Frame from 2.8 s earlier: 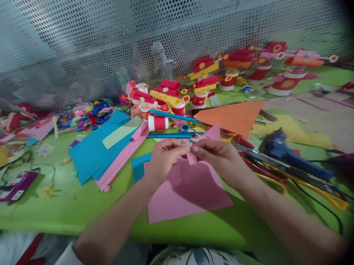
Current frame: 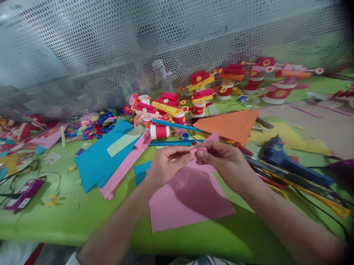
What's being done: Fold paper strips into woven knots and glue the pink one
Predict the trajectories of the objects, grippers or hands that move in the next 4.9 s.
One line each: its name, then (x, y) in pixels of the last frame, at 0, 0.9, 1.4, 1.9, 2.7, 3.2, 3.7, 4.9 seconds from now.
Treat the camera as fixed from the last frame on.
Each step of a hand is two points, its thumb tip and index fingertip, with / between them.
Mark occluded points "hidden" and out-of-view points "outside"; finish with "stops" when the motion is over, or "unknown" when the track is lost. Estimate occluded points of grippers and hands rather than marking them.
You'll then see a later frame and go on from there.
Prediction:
small folded pink paper strip: (199, 151) (191, 155) (187, 144) (183, 142) (171, 130) (167, 130) (174, 133) (181, 139)
red and yellow handled scissors: (268, 183) (268, 183) (268, 183) (251, 178) (227, 170) (236, 190) (195, 168) (201, 168)
yellow utility knife: (310, 192) (310, 192) (310, 192) (292, 188) (273, 184) (297, 176) stops
left hand: (196, 156)/(197, 149) (193, 156)/(192, 150) (185, 150)/(182, 146) (181, 147)/(179, 145) (170, 137)/(167, 135) (163, 134)/(162, 135) (172, 137)/(172, 134) (179, 142)/(179, 138)

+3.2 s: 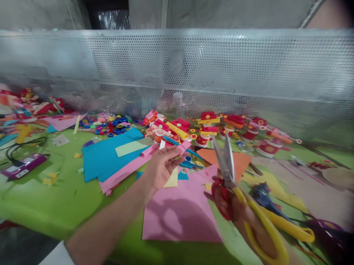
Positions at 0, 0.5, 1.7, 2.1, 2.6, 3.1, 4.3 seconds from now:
small folded pink paper strip: (184, 146) (188, 151) (192, 157) (192, 157) (189, 159) (187, 155) (170, 147)
red and yellow handled scissors: (235, 191) (207, 178) (210, 183) (211, 184) (212, 186) (214, 184) (196, 196)
left hand: (181, 149)/(178, 149) (187, 153)/(186, 151) (191, 159)/(190, 156) (191, 159)/(190, 157) (190, 159)/(190, 158) (186, 155)/(186, 152) (170, 142)/(169, 145)
right hand: (232, 196)/(210, 179) (206, 188)/(197, 177) (208, 192)/(200, 181) (208, 193)/(201, 182) (207, 192)/(203, 183) (212, 191)/(204, 181) (202, 201)/(198, 190)

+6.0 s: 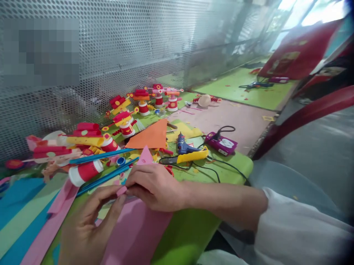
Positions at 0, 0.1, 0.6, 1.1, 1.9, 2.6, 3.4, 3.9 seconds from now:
small folded pink paper strip: (122, 191) (122, 190) (119, 184) (107, 184) (115, 182) (114, 182) (31, 185) (59, 183)
red and yellow handled scissors: hidden hidden (145, 191) (145, 191) (145, 191) (145, 191) (143, 188) (129, 207)
right hand: (126, 190)/(126, 192) (127, 189)/(126, 191) (122, 190)/(120, 182) (118, 183)/(111, 182) (117, 186)/(115, 175) (116, 184)/(117, 175) (152, 194)/(155, 192) (143, 205)/(146, 205)

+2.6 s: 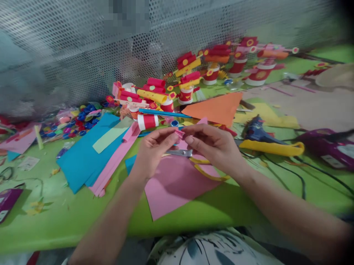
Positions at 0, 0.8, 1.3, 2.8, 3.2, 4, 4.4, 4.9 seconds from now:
small folded pink paper strip: (179, 135) (125, 114) (142, 119) (181, 145) (181, 144) (182, 145) (184, 148) (183, 143)
red and yellow handled scissors: (194, 158) (193, 154) (178, 161) (181, 164) stops
yellow utility knife: (268, 147) (268, 147) (268, 147) (251, 145) (256, 147) (225, 157) stops
dark blue hot glue gun: (258, 132) (258, 132) (258, 132) (258, 132) (258, 132) (259, 132) (263, 131) (337, 103)
left hand: (176, 134)/(176, 127) (121, 111)/(122, 114) (139, 116)/(139, 116) (184, 140)/(181, 140) (183, 141)/(180, 139) (184, 142)/(181, 141) (186, 145)/(184, 143) (185, 141)/(182, 139)
right hand: (183, 137)/(181, 131) (202, 162)/(202, 162) (191, 166)/(192, 167) (264, 149)/(257, 143) (271, 151)/(266, 147) (269, 142)/(268, 133) (275, 138)/(272, 131) (340, 117)/(324, 121)

